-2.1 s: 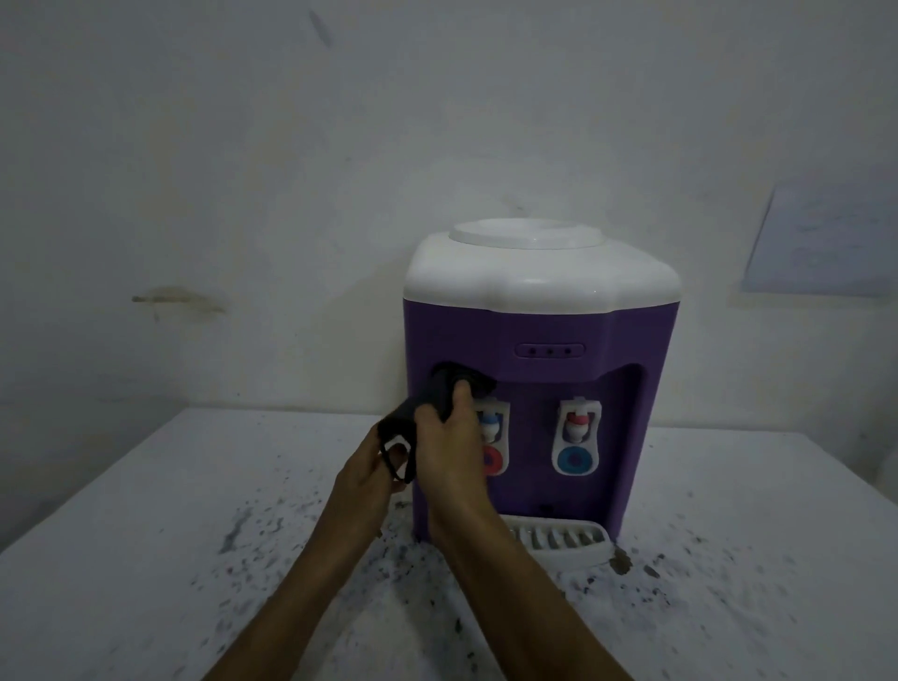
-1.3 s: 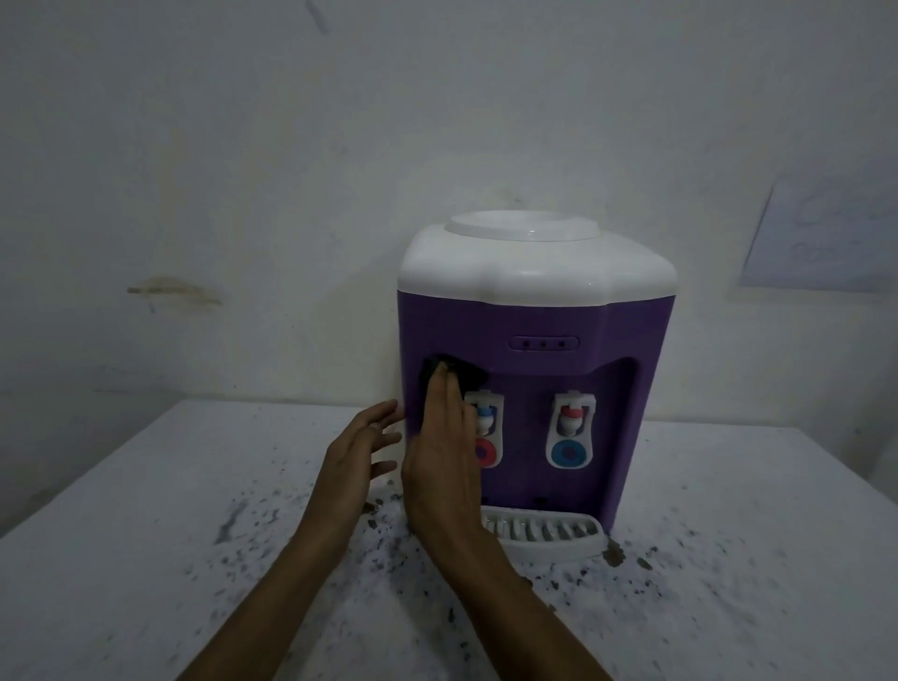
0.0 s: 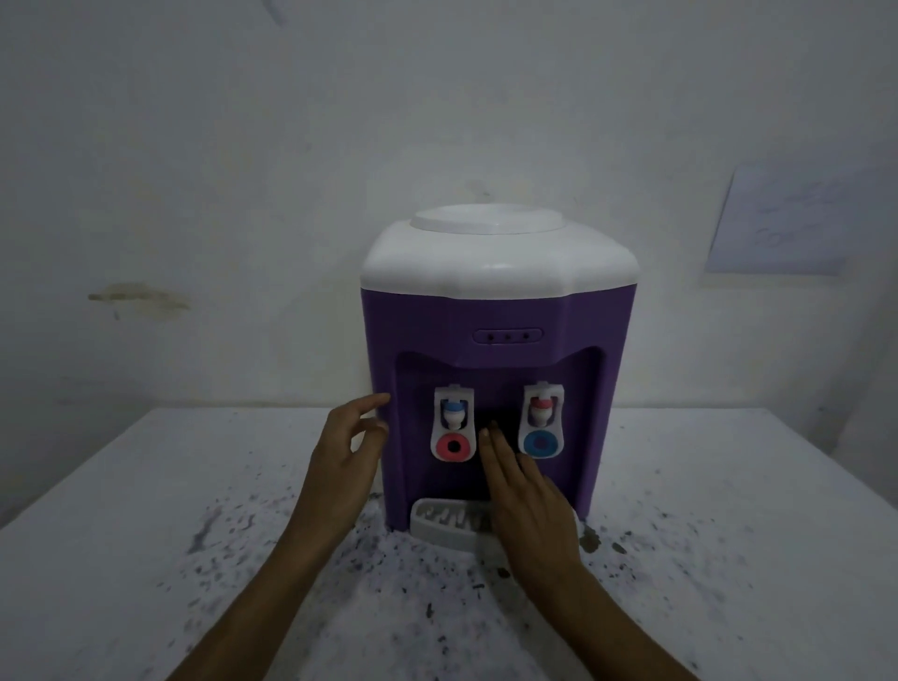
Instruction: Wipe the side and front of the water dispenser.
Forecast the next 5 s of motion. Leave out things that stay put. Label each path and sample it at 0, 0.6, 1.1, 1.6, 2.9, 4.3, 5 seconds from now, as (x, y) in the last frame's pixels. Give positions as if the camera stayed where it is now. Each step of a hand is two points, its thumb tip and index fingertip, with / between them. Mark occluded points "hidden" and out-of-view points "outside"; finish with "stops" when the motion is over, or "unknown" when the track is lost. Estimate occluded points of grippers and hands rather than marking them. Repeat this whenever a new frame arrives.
black cloth: (491, 442) (476, 416) (494, 384) (539, 407) (532, 391) (618, 496) (558, 395)
left hand: (374, 419)/(391, 391) (377, 420)/(392, 394) (373, 412)/(387, 388) (375, 412)/(392, 389) (484, 411)/(492, 367) (607, 440)/(606, 441) (560, 392)/(524, 337)
right hand: (510, 524)/(489, 444) (492, 418)/(484, 362) (511, 422)/(492, 379) (562, 408)/(538, 355) (523, 387)/(517, 364) (615, 484)/(590, 466) (620, 374)/(607, 346)

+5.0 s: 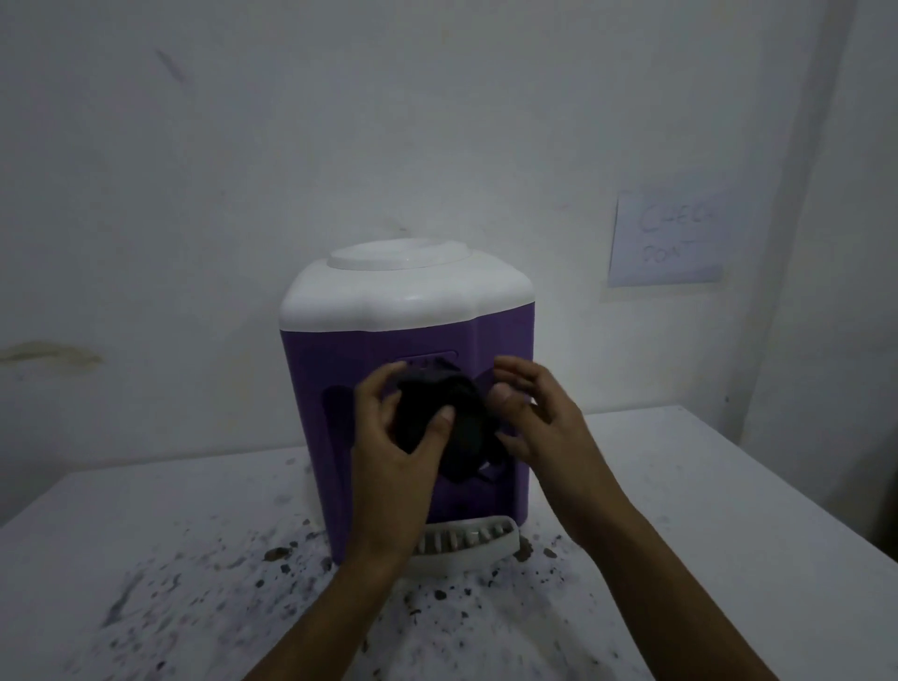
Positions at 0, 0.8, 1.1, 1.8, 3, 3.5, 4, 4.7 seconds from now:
black cloth: (449, 414) (547, 310) (579, 352) (475, 459) (433, 471) (439, 464) (492, 422) (500, 398)
left hand: (451, 411)/(414, 364) (537, 312)/(521, 302) (558, 355)/(557, 348) (464, 460)/(455, 434) (424, 471)/(413, 440) (430, 464)/(419, 435) (489, 414)/(471, 396) (504, 390)/(490, 371)
right hand: (501, 389)/(493, 364) (579, 418)/(565, 408) (589, 437)/(573, 426) (507, 451)/(496, 430) (488, 471)/(469, 436) (483, 431)/(475, 425) (553, 447)/(542, 435) (560, 460)/(545, 451)

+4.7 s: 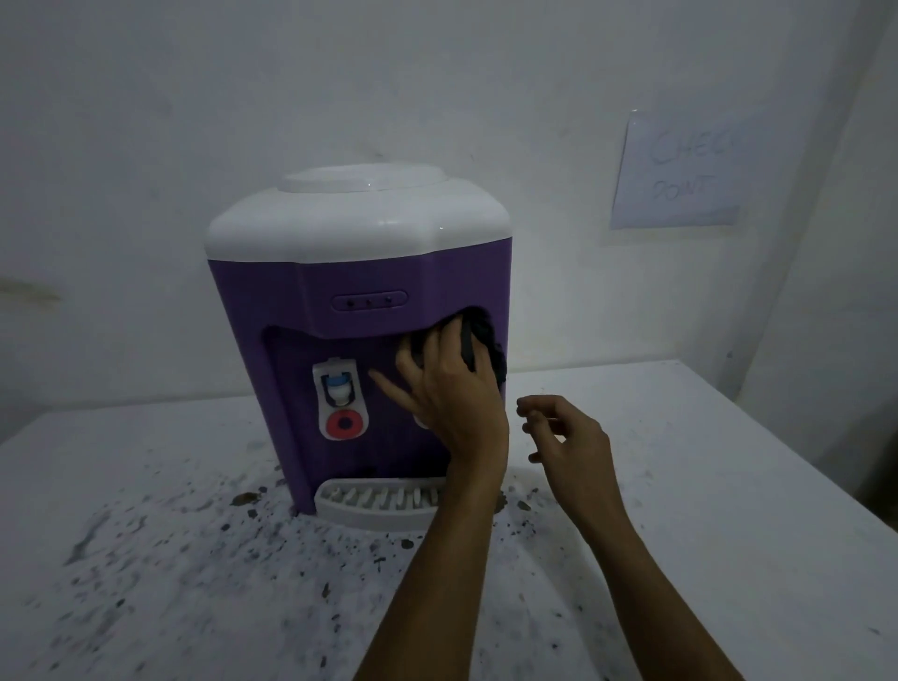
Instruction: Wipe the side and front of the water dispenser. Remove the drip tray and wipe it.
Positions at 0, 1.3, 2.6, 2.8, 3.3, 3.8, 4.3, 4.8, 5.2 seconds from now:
black cloth: (474, 344) (461, 448) (382, 449) (350, 457) (311, 470) (350, 520) (417, 530) (502, 510) (499, 503)
white slotted drip tray: (396, 503) (396, 503) (396, 503) (396, 503) (396, 503) (396, 503) (396, 503) (376, 509) (381, 509)
left hand: (479, 336)/(464, 315) (450, 444)/(450, 411) (224, 441)/(245, 425) (221, 444)/(249, 429) (237, 459)/(267, 446) (341, 474)/(343, 450) (388, 502)/(390, 498) (366, 511)/(366, 473) (356, 528)/(366, 479)
right hand: (537, 413)/(521, 403) (469, 478)/(474, 422) (372, 457)/(394, 443) (336, 467)/(352, 456) (315, 481)/(313, 446) (361, 510)/(350, 492) (434, 522)/(422, 500) (500, 492)/(492, 475) (488, 499)/(494, 479)

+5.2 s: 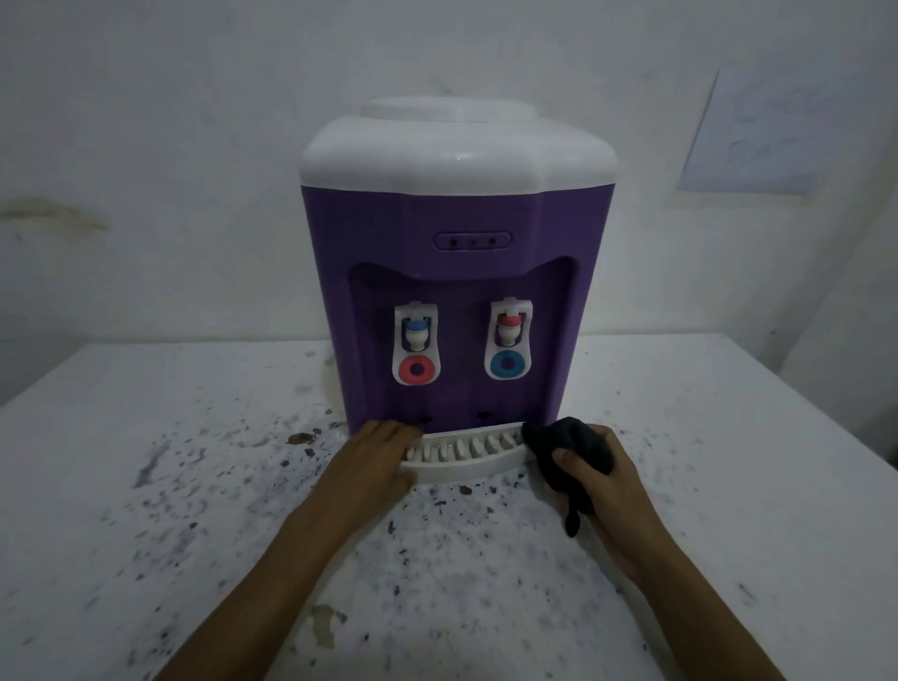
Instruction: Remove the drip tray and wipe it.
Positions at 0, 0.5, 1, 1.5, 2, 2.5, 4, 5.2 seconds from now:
black cloth: (567, 456) (517, 441) (446, 456) (442, 467) (551, 450) (513, 452) (349, 477) (430, 490)
white slotted drip tray: (463, 452) (427, 476) (406, 474) (402, 480) (432, 476) (428, 478) (429, 475) (390, 477)
left hand: (416, 472)/(424, 427) (394, 502)/(395, 448) (383, 505)/(381, 441) (383, 503)/(381, 444) (384, 504)/(380, 449) (383, 503)/(380, 450) (371, 494)/(343, 415) (373, 498)/(373, 462)
right hand: (557, 451)/(561, 433) (513, 457)/(513, 416) (446, 489)/(440, 454) (452, 489)/(424, 464) (559, 470)/(531, 447) (518, 479)/(500, 434) (358, 470)/(332, 449) (443, 510)/(414, 481)

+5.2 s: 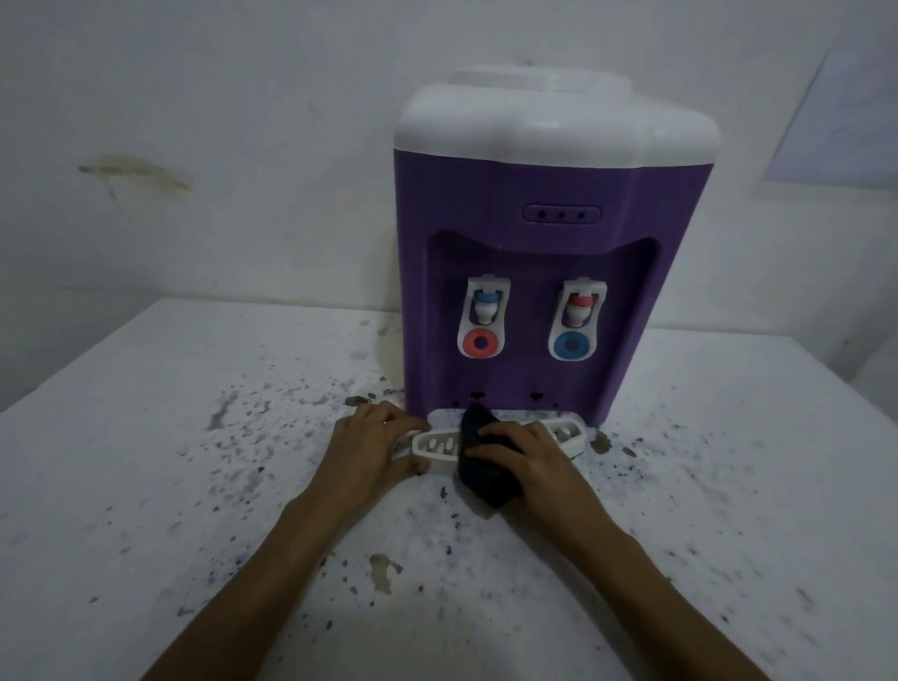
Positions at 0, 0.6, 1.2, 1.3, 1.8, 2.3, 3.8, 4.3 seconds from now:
black cloth: (484, 461) (584, 439) (593, 434) (591, 438) (500, 454) (523, 457) (409, 437) (559, 418)
white slotted drip tray: (463, 440) (492, 447) (498, 444) (496, 445) (478, 441) (486, 446) (521, 448) (491, 449)
left hand: (428, 463)/(429, 429) (428, 458)/(431, 423) (427, 445)/(438, 412) (428, 446)/(437, 413) (424, 448)/(439, 415) (427, 442)/(439, 410) (383, 453)/(404, 404) (429, 448)/(434, 412)
right hand: (496, 482)/(469, 451) (588, 455)/(574, 420) (590, 456)/(580, 417) (593, 455)/(577, 421) (505, 476)/(500, 440) (531, 496)/(518, 448) (425, 419)/(420, 407) (565, 422)/(559, 405)

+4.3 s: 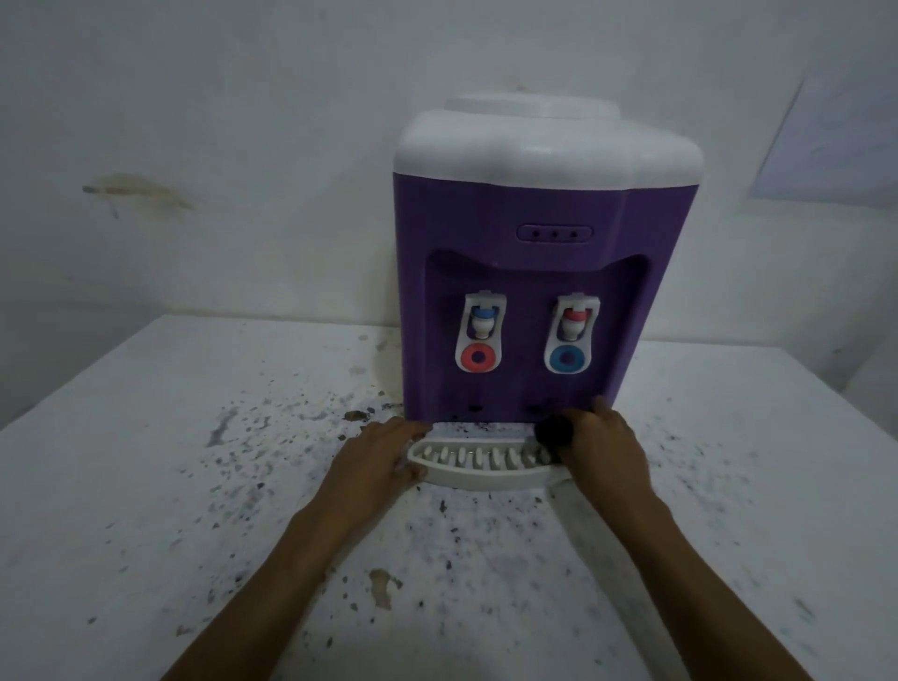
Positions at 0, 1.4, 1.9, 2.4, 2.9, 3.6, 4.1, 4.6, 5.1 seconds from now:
black cloth: (556, 431) (601, 451) (584, 440) (563, 442) (489, 453) (484, 466) (525, 456) (407, 510) (403, 502)
white slotted drip tray: (490, 462) (502, 451) (500, 448) (494, 448) (511, 440) (507, 442) (487, 460) (499, 464) (510, 477)
left hand: (428, 462)/(433, 426) (462, 458)/(463, 440) (460, 457)/(459, 440) (456, 456)/(456, 441) (455, 458)/(452, 436) (457, 460)/(456, 440) (418, 493)/(456, 445) (426, 451)/(448, 437) (425, 435)/(451, 434)
right hand: (562, 434)/(556, 417) (598, 440)/(611, 416) (582, 429)/(590, 403) (557, 445)/(561, 415) (485, 470)/(481, 434) (470, 485)/(471, 440) (514, 470)/(512, 431) (393, 523)/(399, 478) (399, 515)/(387, 476)

